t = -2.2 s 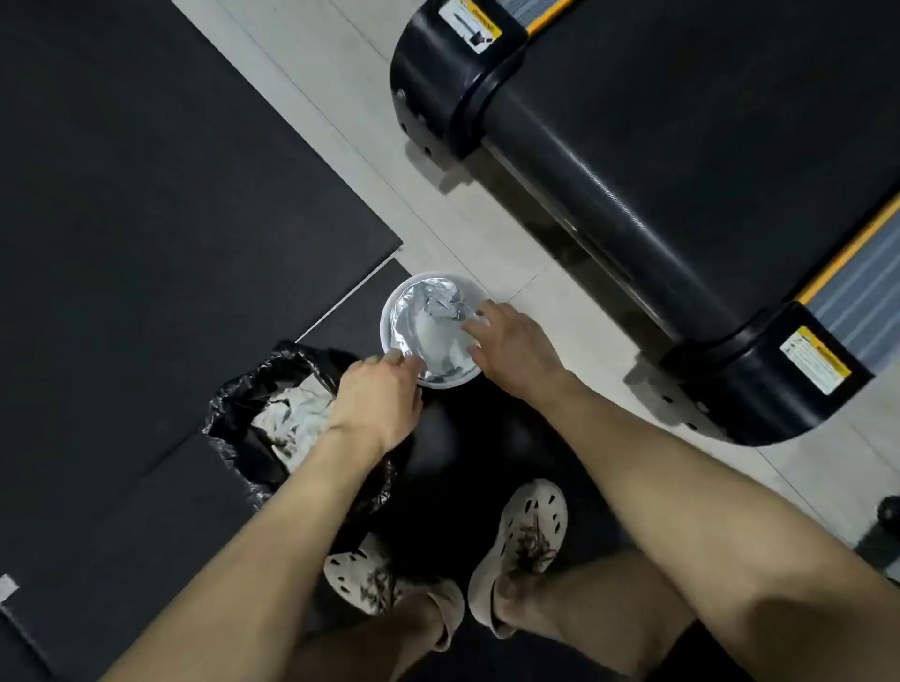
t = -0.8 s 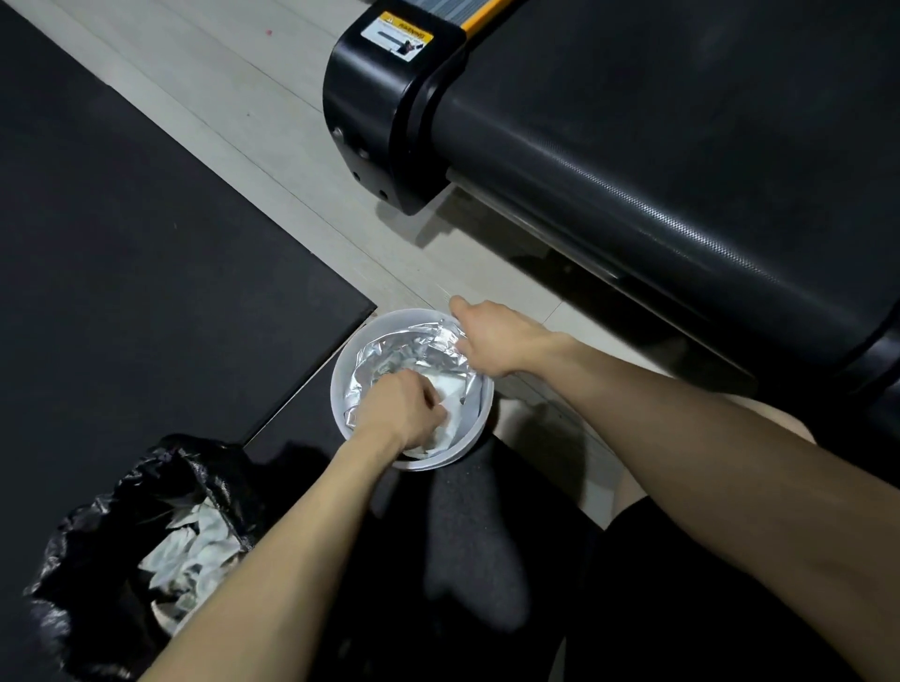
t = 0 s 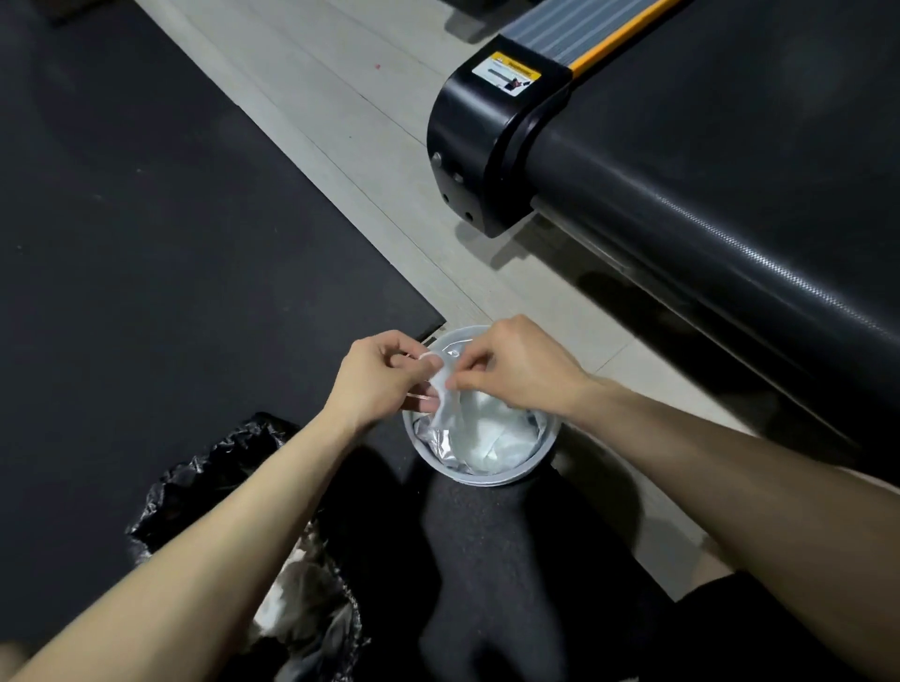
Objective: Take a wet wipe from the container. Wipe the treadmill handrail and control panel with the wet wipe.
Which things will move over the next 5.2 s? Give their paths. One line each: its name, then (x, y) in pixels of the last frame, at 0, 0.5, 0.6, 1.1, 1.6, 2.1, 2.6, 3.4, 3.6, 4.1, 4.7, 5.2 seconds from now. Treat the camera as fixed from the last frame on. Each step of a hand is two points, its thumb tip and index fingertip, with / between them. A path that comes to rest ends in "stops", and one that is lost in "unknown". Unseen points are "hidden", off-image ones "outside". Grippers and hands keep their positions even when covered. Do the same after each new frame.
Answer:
white wet wipe: (443, 391) (442, 390) (440, 395) (447, 411) (444, 420) (432, 399) (414, 406) (337, 361) (391, 387) (408, 392) hidden hidden
left hand: (436, 363)/(423, 370) (435, 387)/(441, 373) (439, 390)/(441, 379) (433, 385)/(445, 384) (438, 393)/(442, 395) (396, 385)/(404, 388) (379, 390)/(383, 376) (313, 352)/(330, 323) (356, 362)/(380, 340) (367, 431)/(375, 386) unknown
right hand: (450, 381)/(462, 384) (450, 390)/(458, 374) (447, 389)/(454, 361) (466, 378)/(472, 383) (447, 387)/(455, 384) (476, 384)/(472, 388) (508, 373)/(501, 390) (512, 383)/(514, 399) (495, 399)/(455, 383) (446, 399)/(451, 391) unknown

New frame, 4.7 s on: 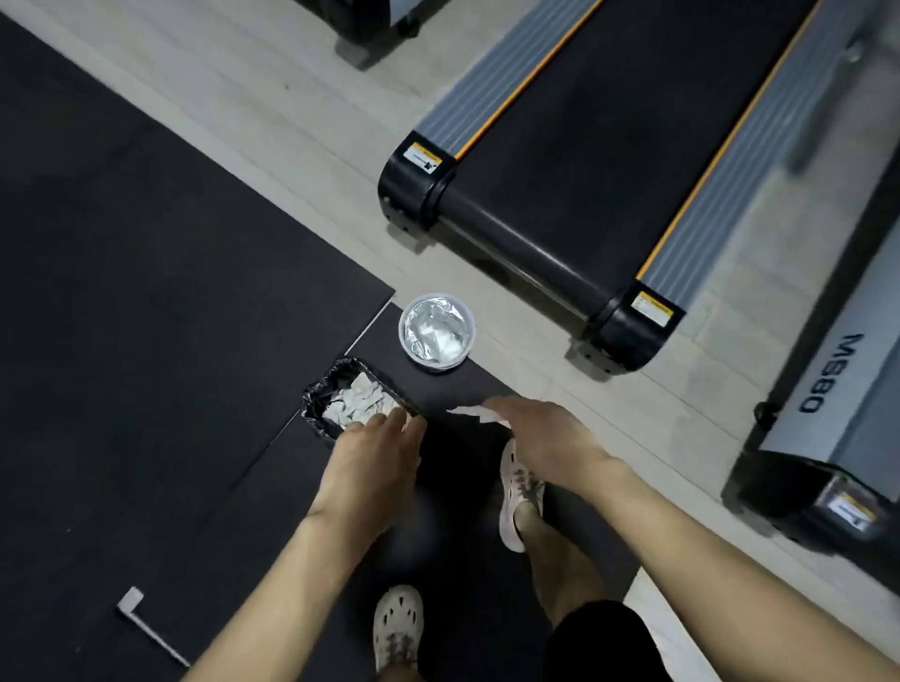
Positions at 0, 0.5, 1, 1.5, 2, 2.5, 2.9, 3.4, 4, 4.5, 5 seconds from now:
white wet wipe: (477, 413) outside outside outside outside outside hidden outside outside hidden outside
left hand: (409, 470)/(407, 447) outside outside outside unknown
right hand: (531, 434)/(488, 402) outside outside outside outside outside unknown

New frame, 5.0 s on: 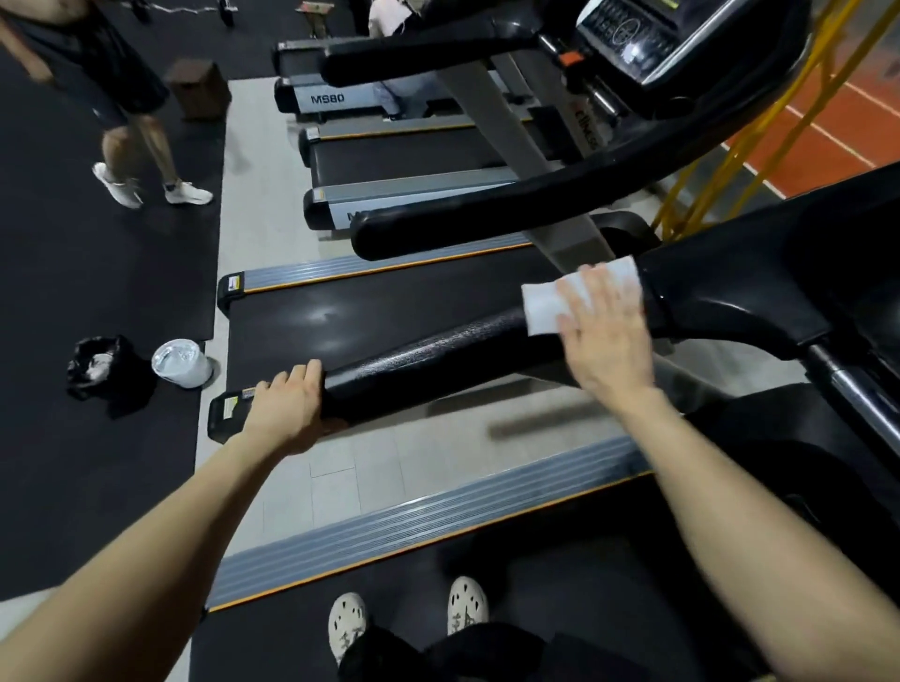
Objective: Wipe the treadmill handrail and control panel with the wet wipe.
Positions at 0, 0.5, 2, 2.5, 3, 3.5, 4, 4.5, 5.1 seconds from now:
white wet wipe: (579, 295) (330, 383) (259, 408) (253, 416) (327, 381) (543, 298) (719, 241) (641, 286) (587, 314)
left hand: (350, 424)/(312, 384) (285, 440)/(274, 394) (200, 507)/(198, 480) (216, 463)/(217, 445) (293, 385)/(288, 391) (418, 350)/(402, 359) (557, 304)/(531, 307) (543, 295)/(527, 308) (536, 294)/(526, 308)
right hand: (565, 311)/(569, 281) (315, 393)/(322, 375) (247, 443)/(257, 432) (254, 439)/(247, 414) (307, 407)/(311, 381) (521, 306)/(525, 294) (677, 261)/(703, 220) (592, 310)/(632, 268) (547, 346)/(578, 300)

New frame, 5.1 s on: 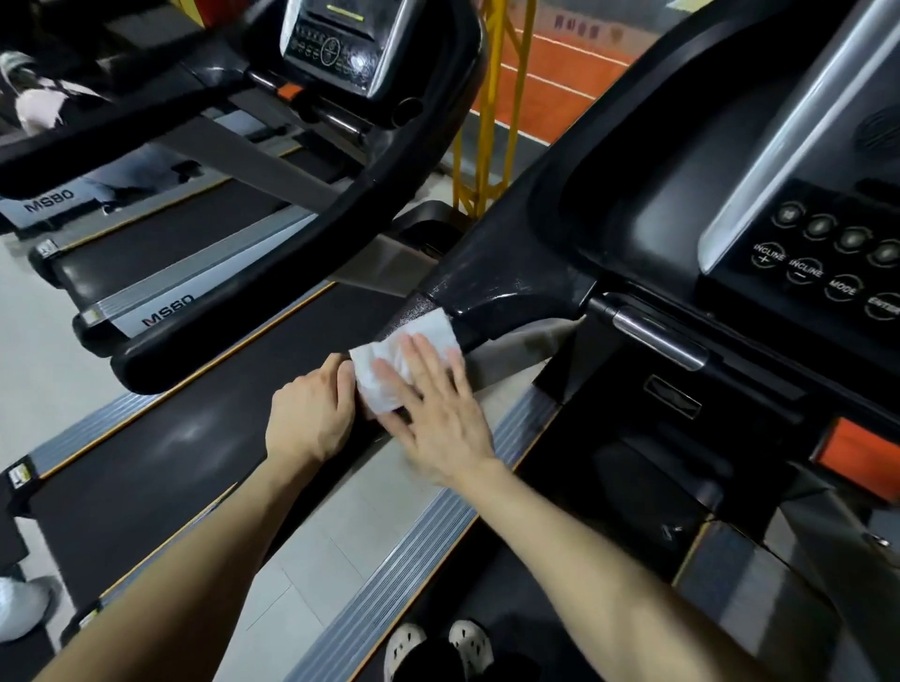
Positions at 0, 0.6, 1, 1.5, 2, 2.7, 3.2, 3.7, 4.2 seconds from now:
white wet wipe: (405, 359) (538, 292) (408, 361) (456, 314) (487, 248) (591, 95) (647, 54) (714, 12) (642, 65)
left hand: (346, 364)/(346, 379) (348, 363)/(346, 382) (345, 364)/(350, 380) (347, 361)/(346, 383) (403, 274)/(411, 297) (455, 284)/(436, 281) (453, 280)/(439, 275) (502, 197)/(502, 203) (503, 196)/(506, 201)
right hand: (384, 409)/(388, 351) (501, 318)/(534, 275) (403, 387)/(417, 342) (437, 336)/(458, 294) (479, 278)/(483, 230) (532, 145)/(551, 162) (579, 107)/(597, 120) (647, 56)/(653, 42) (585, 102)/(611, 67)

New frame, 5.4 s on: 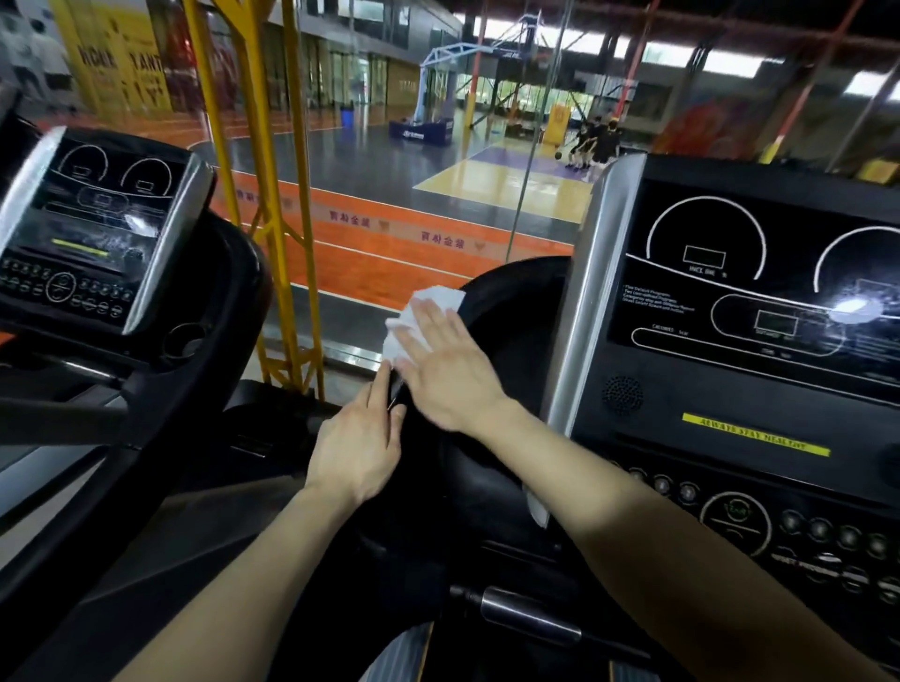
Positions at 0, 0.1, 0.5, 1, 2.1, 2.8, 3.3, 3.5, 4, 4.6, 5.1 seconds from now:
white wet wipe: (422, 322) (497, 275) (529, 266) (441, 318) (482, 375) (467, 451) (495, 398) (486, 409) (499, 412) (502, 344) (484, 409)
left hand: (399, 403)/(384, 359) (400, 403)/(381, 360) (398, 401)/(382, 369) (396, 401)/(384, 373) (477, 382)/(469, 387) (458, 487)/(465, 439) (490, 433)/(497, 383) (481, 466)/(493, 414) (475, 471)/(504, 409) (491, 394)/(505, 348) (469, 456)/(487, 411)
right hand: (405, 355)/(409, 325) (457, 297)/(481, 267) (490, 290)/(533, 261) (427, 368)/(425, 327) (528, 361)/(527, 336) (549, 372)/(558, 327) (590, 481)/(609, 432) (623, 452)/(639, 411) (621, 426)/(639, 383) (615, 422)/(638, 380) (547, 409)/(579, 333)

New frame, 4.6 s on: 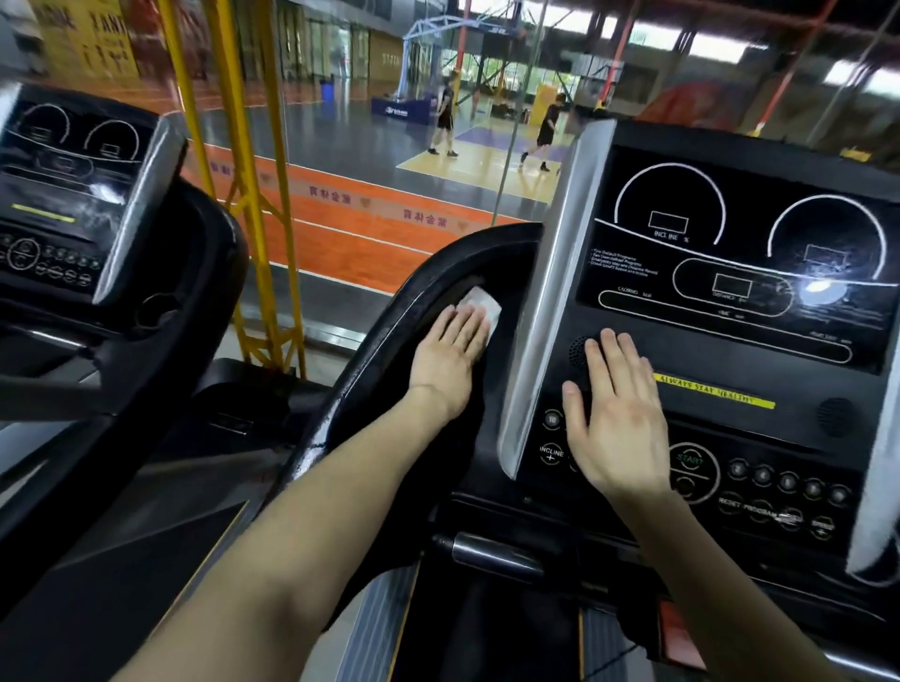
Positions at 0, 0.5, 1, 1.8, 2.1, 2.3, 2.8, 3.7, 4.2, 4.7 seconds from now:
white wet wipe: (478, 311) (460, 374) (435, 428) (466, 444) (457, 456) (438, 461) (435, 465) (471, 635) (481, 614) (432, 610)
left hand: (467, 359)/(480, 314) (445, 419)/(463, 377) (443, 463)/(432, 448) (463, 468)/(470, 451) (466, 496)/(465, 468) (466, 535)/(452, 464) (451, 480)/(441, 475) (434, 602)/(424, 596) (460, 629)/(436, 627) (429, 605)/(435, 597)
right hand: (581, 379)/(604, 341) (517, 368)/(548, 294) (520, 368)/(550, 296) (520, 366)/(550, 298) (519, 367)/(551, 298) (518, 367)/(549, 299) (517, 371)/(545, 300) (507, 632)/(499, 612) (506, 600)/(488, 600) (448, 625)/(451, 592)

